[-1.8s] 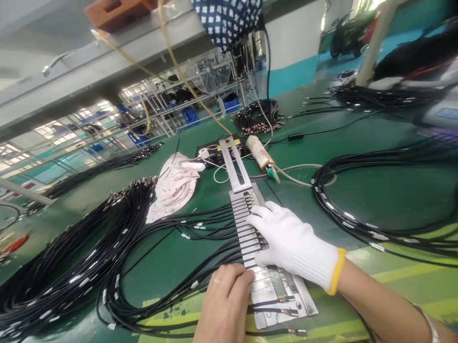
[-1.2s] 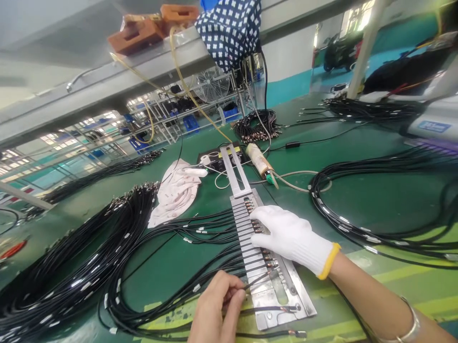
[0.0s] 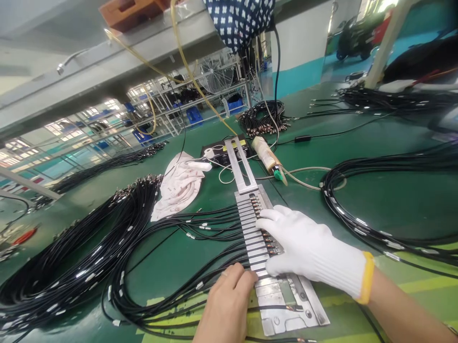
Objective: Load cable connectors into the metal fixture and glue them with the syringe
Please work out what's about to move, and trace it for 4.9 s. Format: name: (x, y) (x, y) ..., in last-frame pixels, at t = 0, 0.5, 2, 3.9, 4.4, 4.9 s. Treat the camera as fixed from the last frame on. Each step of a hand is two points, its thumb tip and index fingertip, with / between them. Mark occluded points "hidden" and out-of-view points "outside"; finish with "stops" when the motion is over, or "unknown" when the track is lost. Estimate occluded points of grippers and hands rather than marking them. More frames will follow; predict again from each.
black cable with metal connector: (272, 307) (272, 307) (263, 284) (264, 282) (265, 286) (265, 286)
black cable with metal connector: (278, 339) (278, 339) (278, 339) hidden hidden (268, 300)
left hand: (240, 283)/(257, 284) (251, 295)/(260, 287) (242, 289)/(252, 294) (257, 315)/(267, 295) unknown
right hand: (273, 265)/(262, 234) (280, 269)/(263, 237) (260, 234)/(257, 216) (285, 274)/(267, 248) (266, 246)/(258, 225) (265, 243)/(258, 223)

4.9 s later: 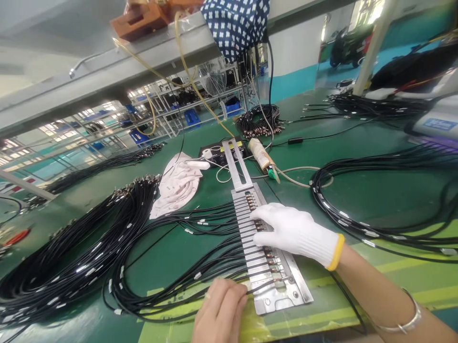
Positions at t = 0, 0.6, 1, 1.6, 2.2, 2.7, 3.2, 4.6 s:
left hand: (239, 297)/(247, 293) (239, 288)/(249, 289) (241, 288)/(251, 288) (244, 287)/(258, 288) (254, 293)/(262, 292) unknown
right hand: (259, 237)/(253, 219) (258, 237)/(252, 221) (257, 238)/(255, 224) (262, 245)/(255, 226) (261, 250)/(257, 233) (260, 249)/(254, 231) (260, 243)/(256, 227) (261, 222)/(257, 212)

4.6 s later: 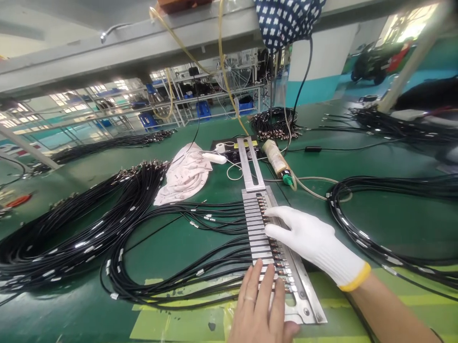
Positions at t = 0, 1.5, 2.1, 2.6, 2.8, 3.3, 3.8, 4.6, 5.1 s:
left hand: (293, 323)/(278, 284) (251, 218)/(261, 208) (254, 215)/(261, 208) (256, 216)/(263, 209) (256, 216)/(263, 209) (255, 216)/(264, 208) (254, 216)/(264, 210) (257, 217)/(268, 208) (264, 213)/(270, 210)
right hand: (269, 226)/(265, 215) (268, 208)/(261, 203) (268, 208)/(259, 203) (268, 210)/(259, 203) (267, 210)/(259, 203) (267, 210)/(259, 204) (266, 209)/(259, 204) (291, 196)/(298, 186) (286, 183)/(295, 181)

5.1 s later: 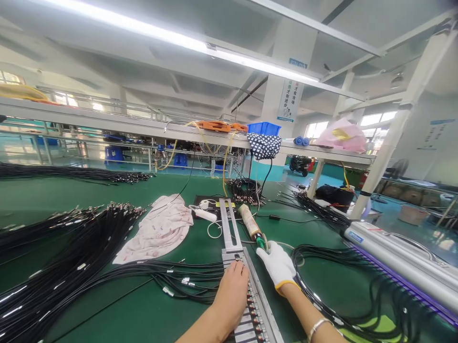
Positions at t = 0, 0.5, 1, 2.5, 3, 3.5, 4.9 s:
glue syringe with green cap and hose: (260, 240) (256, 239) (255, 236) hidden (265, 271) (292, 281) (280, 263)
left hand: (241, 283)/(246, 279) (243, 286)/(246, 281) (233, 261)/(240, 256) (239, 227)/(245, 219) (248, 262)/(253, 258) (268, 270)/(272, 259) outside

